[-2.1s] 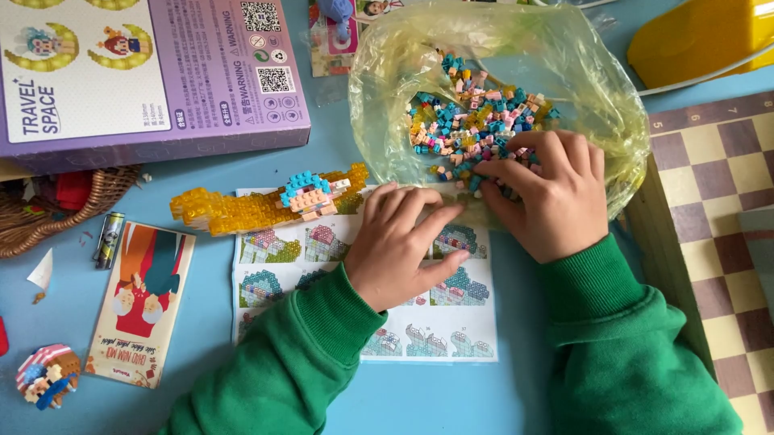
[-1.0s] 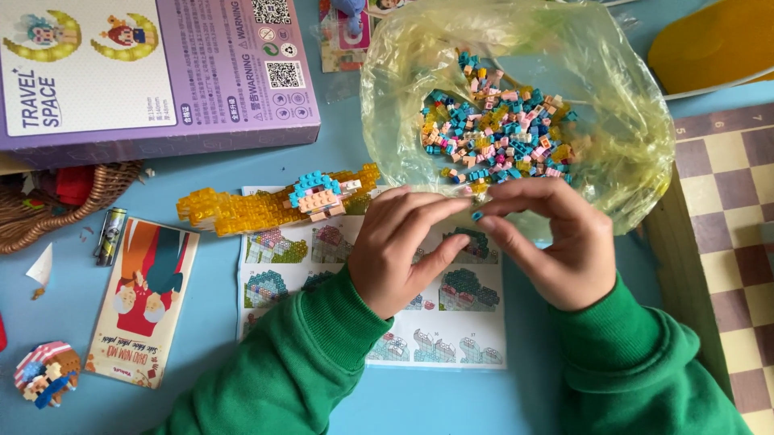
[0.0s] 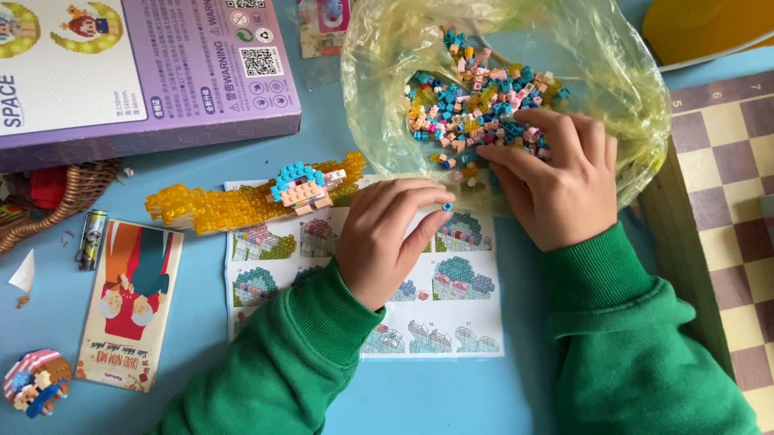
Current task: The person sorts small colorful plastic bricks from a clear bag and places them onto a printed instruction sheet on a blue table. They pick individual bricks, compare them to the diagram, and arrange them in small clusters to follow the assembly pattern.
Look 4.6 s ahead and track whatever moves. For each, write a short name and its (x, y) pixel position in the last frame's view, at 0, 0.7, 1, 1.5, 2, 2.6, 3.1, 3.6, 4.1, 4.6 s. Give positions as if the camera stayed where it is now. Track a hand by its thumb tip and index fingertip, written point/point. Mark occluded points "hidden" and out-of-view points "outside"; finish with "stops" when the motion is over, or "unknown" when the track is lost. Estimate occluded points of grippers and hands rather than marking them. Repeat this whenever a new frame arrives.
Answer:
small teal brick: (447, 207) (437, 225) (434, 232) (424, 234) stops
small teal brick: hidden (504, 174) (492, 185) (472, 204) (459, 230) (450, 227) (439, 226) stops
left hand: (447, 210)/(448, 198) (451, 227)/(439, 224) (420, 231)/(429, 230) (437, 226)/(437, 202) (453, 237)/(446, 224) (430, 231)/(435, 221) (428, 240)/(445, 186) (449, 242)/(445, 187) (448, 237)/(437, 181) (449, 233)/(449, 180)
right hand: (491, 156)/(488, 145) (497, 176)/(522, 165) (497, 181)/(496, 179) (481, 219)/(476, 187) (467, 243)/(470, 226) (456, 242)/(453, 219) (446, 230)/(450, 205) (448, 146)/(453, 127) (459, 169)/(468, 155) (462, 195)/(470, 174)

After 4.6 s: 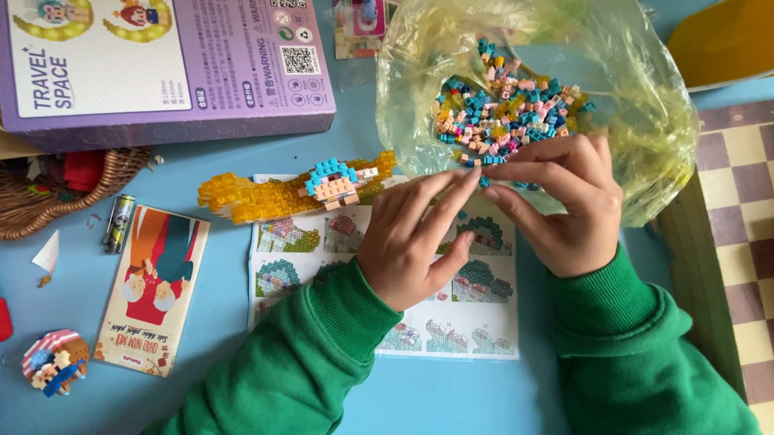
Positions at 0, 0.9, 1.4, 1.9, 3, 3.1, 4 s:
small teal brick: hidden hidden (499, 194) (499, 195) (462, 253) stops
left hand: (470, 227)/(475, 174) (454, 233)/(473, 202) (454, 236)/(470, 197) (465, 236)/(487, 193) (432, 246)/(462, 206) (431, 245)/(466, 205) (444, 244)/(470, 195)
right hand: (487, 190)/(495, 170) (516, 156)/(519, 144) (500, 201)/(504, 185) (491, 205)/(506, 179) (464, 256)/(468, 247) (463, 257)/(468, 246) (558, 164)/(560, 144)

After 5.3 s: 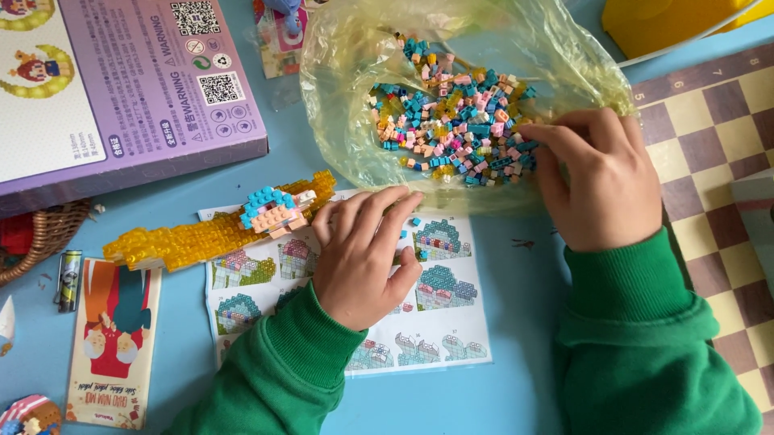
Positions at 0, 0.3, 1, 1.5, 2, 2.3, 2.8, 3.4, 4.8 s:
left hand: (401, 248)/(418, 200) (400, 249)/(417, 200) (400, 249)/(414, 205) (400, 249)/(416, 202) (396, 249)/(416, 204) (397, 251)/(414, 207) (396, 255)/(412, 211) (395, 253)/(410, 209) (401, 250)/(414, 217)
right hand: (545, 144)/(527, 126) (522, 151)/(528, 136) (533, 159)/(548, 149) (506, 154)/(518, 134) (499, 150)/(514, 132) (499, 151)/(510, 136) (515, 179)/(505, 155) (450, 197)/(450, 173) (529, 174)/(494, 151)

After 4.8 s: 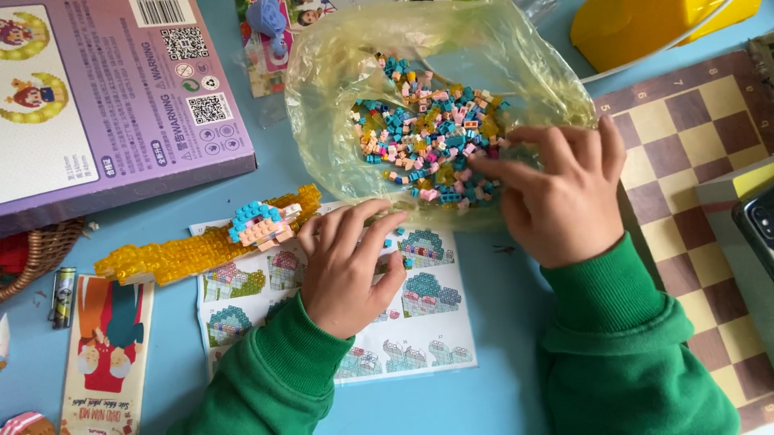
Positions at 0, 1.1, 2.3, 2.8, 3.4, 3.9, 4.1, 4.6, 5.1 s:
small teal brick: hidden hidden hidden hidden hidden hidden (404, 199) (400, 224) (388, 221)
left hand: (391, 252)/(402, 220) (428, 164)/(444, 128) (389, 218)/(400, 199) (392, 219)/(401, 203) (391, 223)/(401, 209) (388, 225)/(400, 207) (384, 224)/(390, 191) (391, 231)/(398, 218) (379, 230)/(383, 208)
right hand: (511, 176)/(477, 156) (488, 169)/(471, 165) (452, 189)/(458, 178) (442, 158)/(439, 134) (430, 166)/(433, 158) (416, 165)/(429, 159) (403, 195)/(417, 193) (398, 225)/(411, 209) (412, 226)/(421, 216)

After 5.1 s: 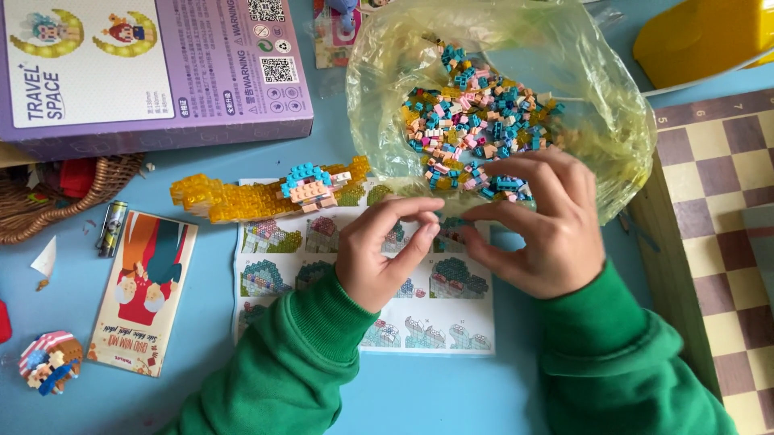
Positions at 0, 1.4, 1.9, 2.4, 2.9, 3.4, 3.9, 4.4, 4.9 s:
small teal brick: hidden hidden hidden hidden hidden (482, 201) (461, 229) (460, 210) hidden
left hand: (431, 224)/(437, 204) (436, 236)/(451, 213) (453, 251)/(465, 208) (457, 259)/(458, 224) (454, 260)/(455, 225) (453, 253)/(455, 210) (455, 221)/(457, 215) (458, 211)/(461, 196) (511, 198)/(533, 189)
right hand: (460, 225)/(471, 217) (485, 179)/(505, 156) (518, 213)/(538, 188) (488, 205)/(505, 204) (482, 205)/(494, 200) (486, 207)/(499, 197) (465, 232)/(477, 219) (487, 197)/(500, 187) (543, 211)/(564, 184)

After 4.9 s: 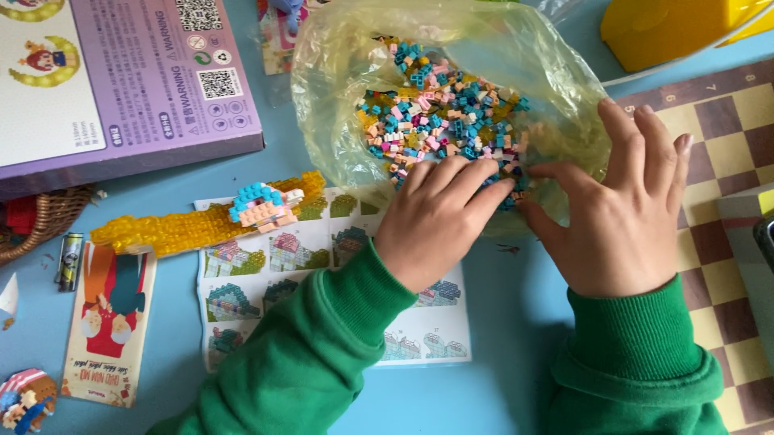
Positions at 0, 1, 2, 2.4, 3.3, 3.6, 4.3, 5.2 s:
left hand: (484, 191)/(506, 180) (478, 199)/(486, 167) (462, 192)/(489, 182) (456, 190)/(478, 178) (467, 225)/(493, 189) (475, 219)/(474, 182) (467, 194)/(477, 146) (482, 176)/(493, 143)
right hand: (519, 200)/(540, 171) (501, 201)/(523, 181) (514, 204)/(517, 180) (524, 198)/(525, 191) (508, 243)/(529, 197) (518, 225)/(548, 162) (521, 202)/(533, 162) (534, 136)/(532, 133)

